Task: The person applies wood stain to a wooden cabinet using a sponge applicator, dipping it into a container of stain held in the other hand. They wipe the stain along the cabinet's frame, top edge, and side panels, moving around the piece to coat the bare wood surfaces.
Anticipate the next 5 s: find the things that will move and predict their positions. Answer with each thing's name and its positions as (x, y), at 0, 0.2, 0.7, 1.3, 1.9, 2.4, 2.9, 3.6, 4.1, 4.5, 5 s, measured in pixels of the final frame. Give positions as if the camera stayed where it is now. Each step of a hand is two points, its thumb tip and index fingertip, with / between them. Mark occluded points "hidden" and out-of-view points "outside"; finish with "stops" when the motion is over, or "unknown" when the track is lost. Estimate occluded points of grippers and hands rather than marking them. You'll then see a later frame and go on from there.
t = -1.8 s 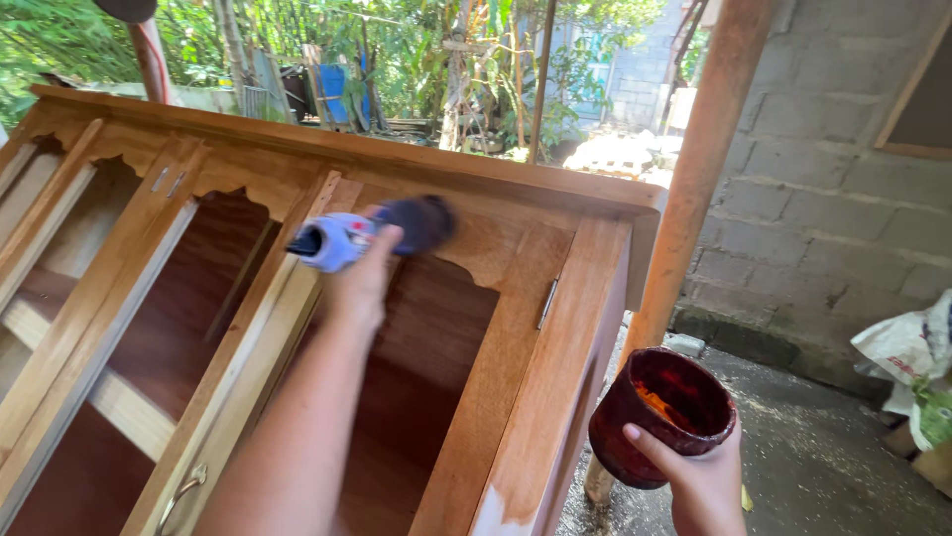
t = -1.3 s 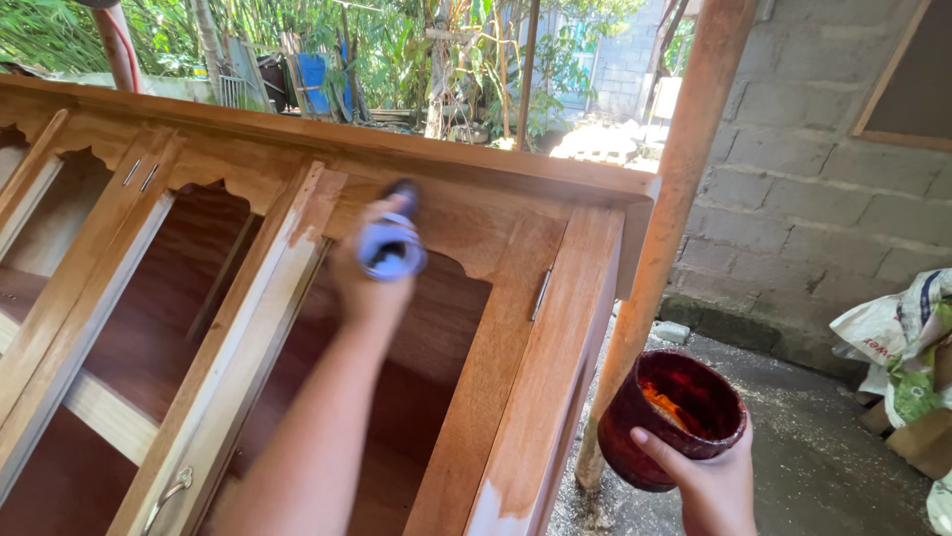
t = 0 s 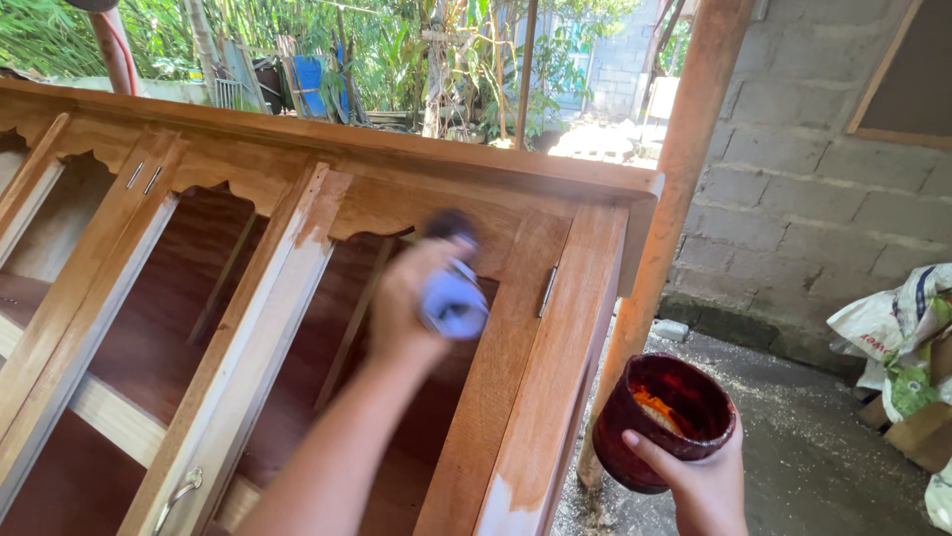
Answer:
brush wrapped in a blue sock: (452, 283) (428, 280) (428, 281) (471, 308) (492, 230) (419, 209) (583, 266) (688, 276) (309, 179) (352, 181) (395, 192)
left hand: (459, 285)/(460, 253) (439, 288)/(441, 252) (455, 279)/(444, 250) (496, 307)/(490, 280) (520, 240)/(511, 211) (428, 206)/(432, 184) (615, 274)/(619, 247) (687, 257)/(690, 247) (344, 171)/(328, 153) (382, 158)/(352, 154) (421, 175)/(399, 171)
right hand: (630, 438)/(687, 385) (623, 435)/(681, 382) (621, 436)/(680, 384) (624, 435)/(689, 387) (628, 433)/(692, 384) (634, 436)/(697, 387) (629, 437)/(695, 387) (629, 443)/(694, 388) (618, 425)/(682, 374) (627, 419)/(684, 374) (632, 417)/(687, 372)

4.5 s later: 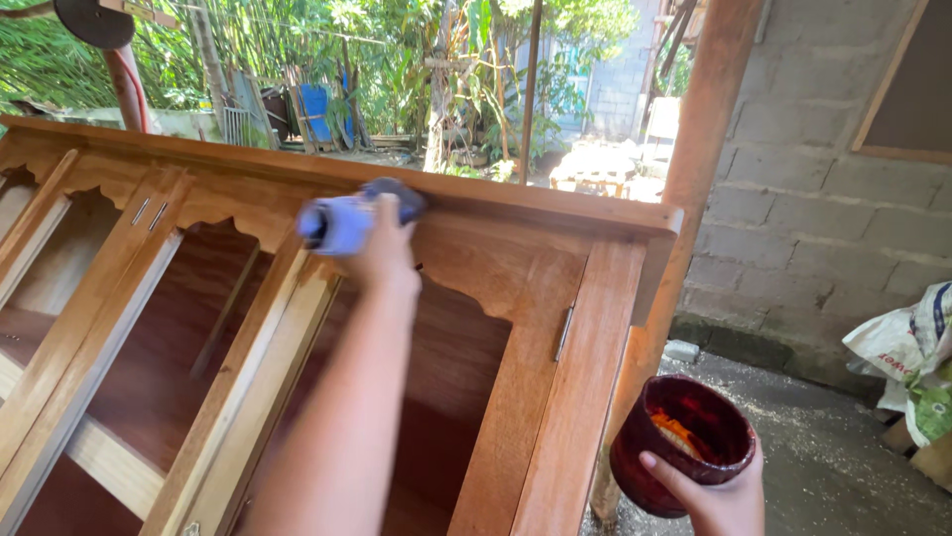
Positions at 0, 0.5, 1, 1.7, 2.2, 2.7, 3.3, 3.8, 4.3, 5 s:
brush wrapped in a blue sock: (360, 216) (404, 225) (467, 227) (604, 232) (333, 191) (541, 218) (422, 212) (533, 246) (431, 211) (360, 193)
dark red stain container: (683, 445) (692, 443) (691, 445) (701, 457) (686, 449) (680, 443) (679, 436) (684, 441) (682, 443) (675, 449)
left hand: (390, 192)/(360, 189) (430, 209)/(407, 204) (494, 212)/(465, 201) (642, 240)/(627, 217) (362, 184)/(345, 176) (575, 225)/(561, 206) (432, 202)/(425, 184) (555, 246)/(548, 215) (448, 214)/(445, 204) (392, 190)/(384, 173)
right hand: (648, 460)/(706, 411) (654, 459)/(710, 409) (658, 461)/(714, 410) (665, 472)/(731, 423) (651, 465)/(715, 416) (646, 463)/(702, 408) (648, 455)/(676, 400) (650, 461)/(684, 404) (647, 467)/(675, 408) (640, 469)/(679, 412)

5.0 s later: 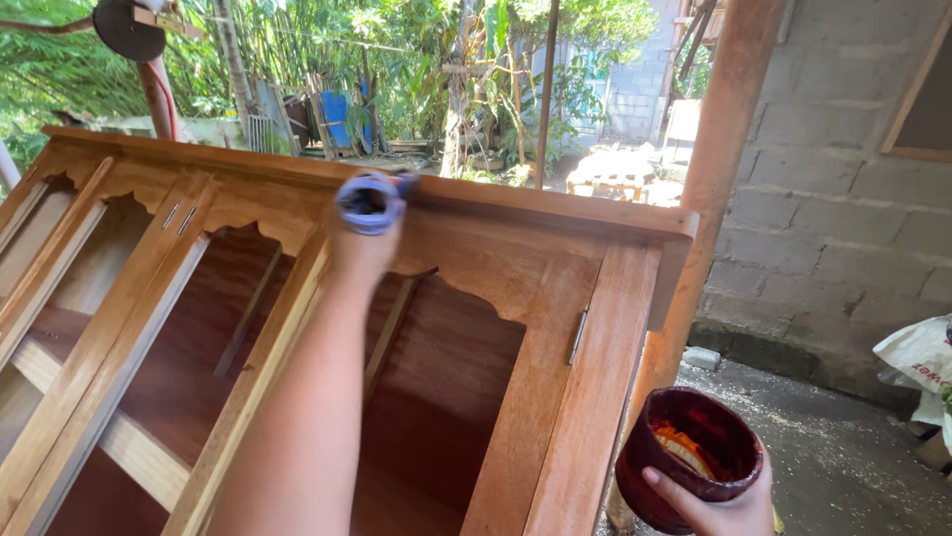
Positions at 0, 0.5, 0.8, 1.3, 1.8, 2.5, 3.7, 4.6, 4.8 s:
brush wrapped in a blue sock: (375, 198) (497, 229) (484, 243) (287, 196) (326, 316) (673, 507) (587, 526) outside outside
dark red stain container: (690, 457) (689, 460) (689, 457) (698, 458) (692, 473) outside outside outside outside
left hand: (406, 195)/(398, 179) (516, 233)/(509, 212) (506, 247)/(499, 218) (317, 181)/(288, 168) (339, 296)/(329, 288) outside/(681, 498) (607, 508)/(601, 506) outside outside
right hand: (654, 477)/(695, 419) (653, 479)/(702, 424) (655, 478)/(685, 418) (664, 478)/(696, 419) (660, 499)/(686, 435) outside/(695, 484) outside/(704, 508) outside outside

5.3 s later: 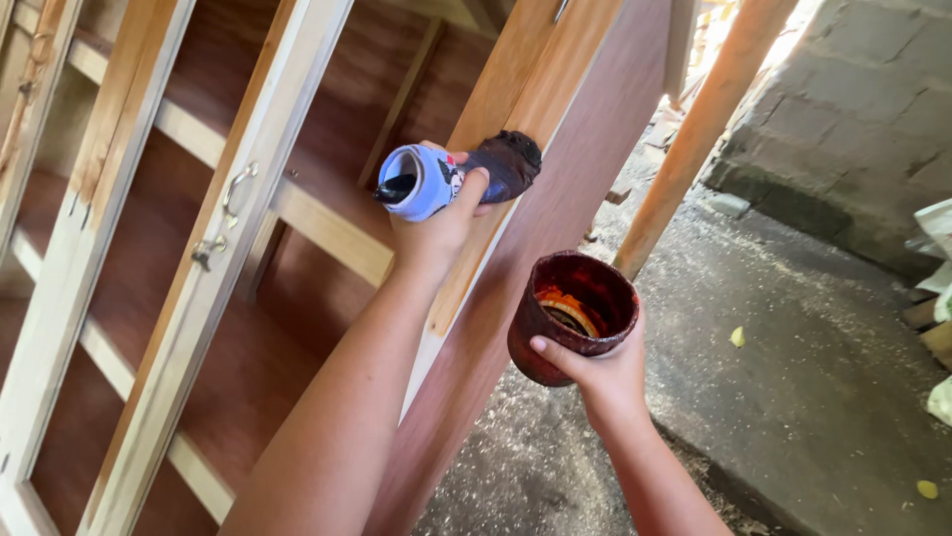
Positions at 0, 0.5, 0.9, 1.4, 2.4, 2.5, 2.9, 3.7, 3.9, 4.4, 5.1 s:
brush wrapped in a blue sock: (455, 177) (394, 333) (323, 469) (366, 379) (338, 411) (368, 340) (420, 226) (418, 242) (487, 100) outside (390, 303)
dark red stain container: (574, 317) (528, 390) (507, 461) (521, 474) (530, 463) (538, 458) (542, 446) (551, 379) (586, 322) (608, 279) (518, 451)
left hand: (480, 173)/(456, 162) (416, 329)/(401, 318) (348, 461)/(332, 453) (387, 371)/(373, 380) (354, 394)/(340, 394) (386, 326)/(381, 324) (443, 220)/(427, 216) (436, 231)/(422, 231) (508, 89)/(483, 81) outside (412, 298)/(390, 290)
right hand: (535, 344)/(599, 279) (490, 417)/(552, 355) (469, 488)/(537, 424) (482, 500)/(554, 437) (492, 489)/(559, 423) (498, 482)/(566, 419) (502, 469)/(574, 409) (516, 399)/(582, 341) (551, 341)/(616, 280) (568, 298)/(641, 239) (473, 473)/(552, 415)

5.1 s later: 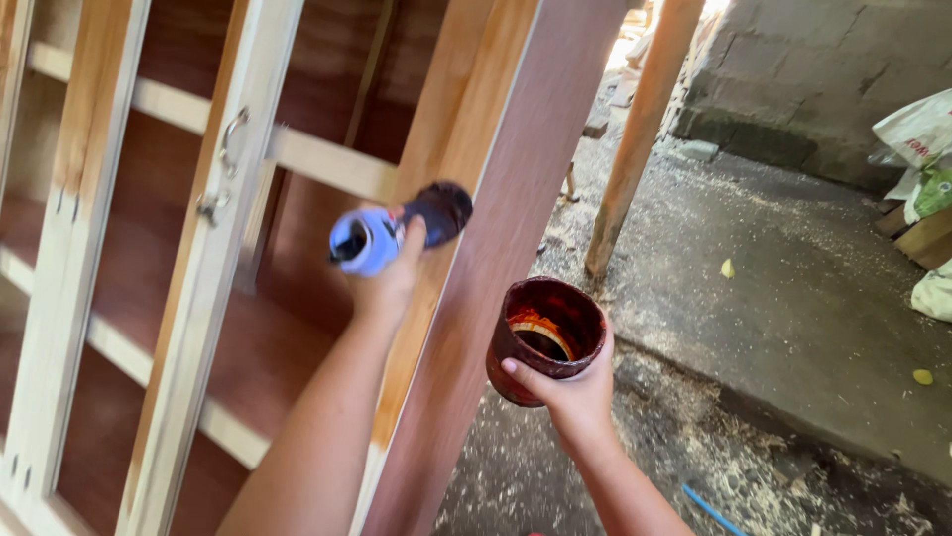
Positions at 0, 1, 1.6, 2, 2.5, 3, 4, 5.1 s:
brush wrapped in a blue sock: (399, 229) (343, 442) (389, 499) (380, 468) (407, 416) (396, 432) (346, 479) (336, 475)
dark red stain container: (546, 339) (508, 408) (523, 405) (522, 392) (519, 384) (513, 381) (525, 380) (511, 389)
left hand: (419, 221)/(397, 218) (364, 428)/(361, 423) (410, 514)/(402, 473) (404, 469)/(401, 433) (430, 452)/(413, 404) (424, 447)/(408, 406) (356, 469)/(338, 459) (354, 461)/(336, 463)
right hand: (507, 364)/(572, 303) (470, 439)/(541, 369) (488, 435)/(557, 370) (491, 425)/(551, 360) (488, 414)/(546, 353) (482, 415)/(538, 352) (495, 410)/(552, 348) (478, 420)/(541, 355)

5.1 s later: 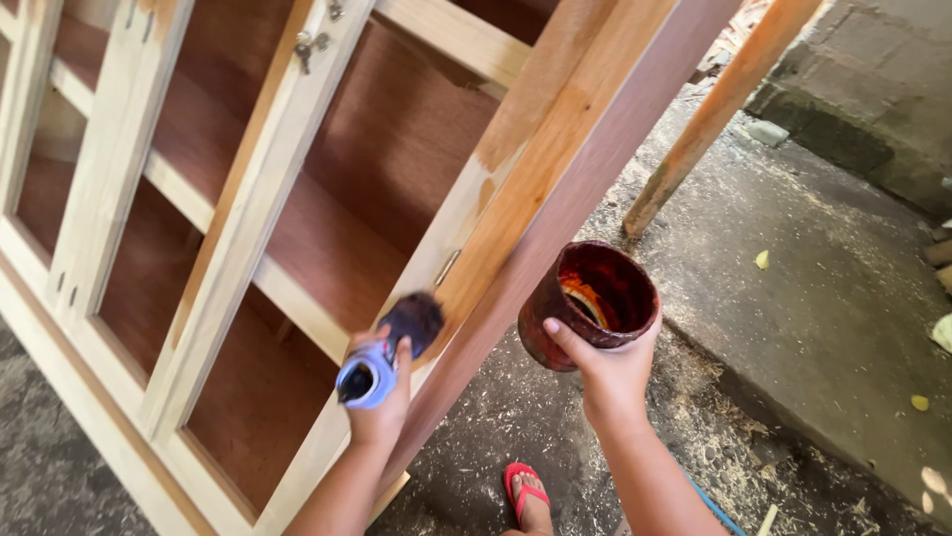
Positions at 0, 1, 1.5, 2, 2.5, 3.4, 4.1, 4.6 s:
brush wrapped in a blue sock: (387, 351) (401, 358) (504, 410) (416, 351) (348, 337) (457, 149) (361, 313) (288, 464)
dark red stain container: (589, 305) (500, 395) (500, 365) (512, 361) (536, 353) (566, 325) (550, 338) (542, 343)
left hand: (406, 343)/(388, 341) (437, 366)/(426, 344) (489, 432)/(510, 404) (404, 354)/(404, 334) (354, 335)/(341, 318) (476, 146)/(455, 129) (378, 305)/(363, 291) (306, 438)/(282, 442)
right hand: (550, 326)/(626, 279) (471, 444)/(526, 354) (466, 445)/(524, 348) (478, 411)/(538, 313) (501, 399)/(561, 314) (527, 366)/(596, 290) (511, 381)/(583, 304) (505, 385)/(566, 314)

